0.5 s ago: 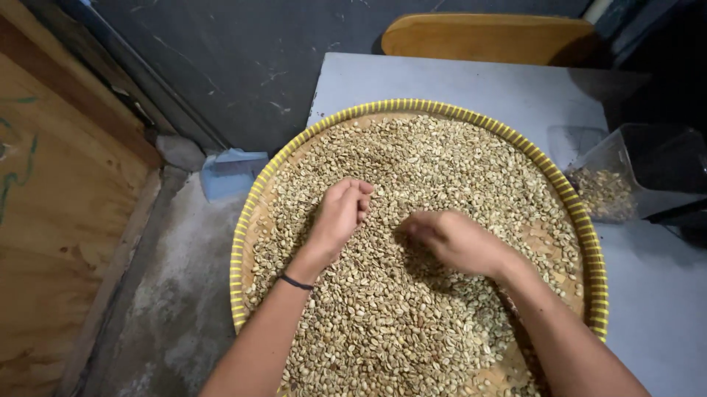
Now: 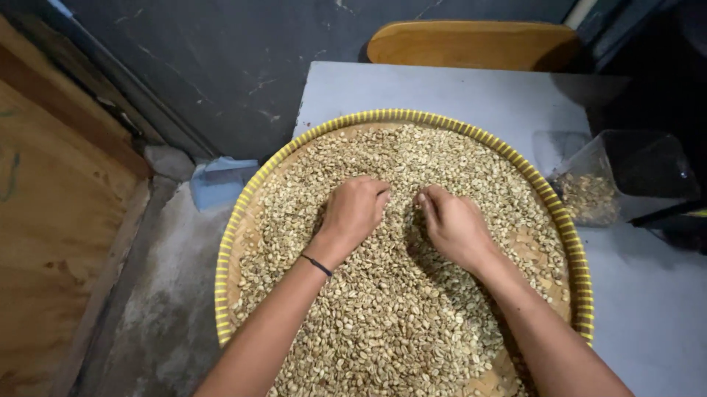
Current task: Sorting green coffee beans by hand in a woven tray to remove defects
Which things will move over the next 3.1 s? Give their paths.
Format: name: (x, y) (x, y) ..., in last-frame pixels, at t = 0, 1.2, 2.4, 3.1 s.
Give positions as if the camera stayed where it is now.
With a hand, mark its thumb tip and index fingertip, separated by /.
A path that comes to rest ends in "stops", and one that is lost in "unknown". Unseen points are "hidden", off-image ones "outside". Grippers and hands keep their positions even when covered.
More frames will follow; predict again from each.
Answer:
left hand: (385, 201)/(387, 199) (365, 201)/(365, 211) (371, 222)/(372, 226) (372, 226)/(377, 233)
right hand: (419, 211)/(419, 216) (395, 238)/(400, 238) (418, 231)/(414, 236) (411, 248)/(401, 246)

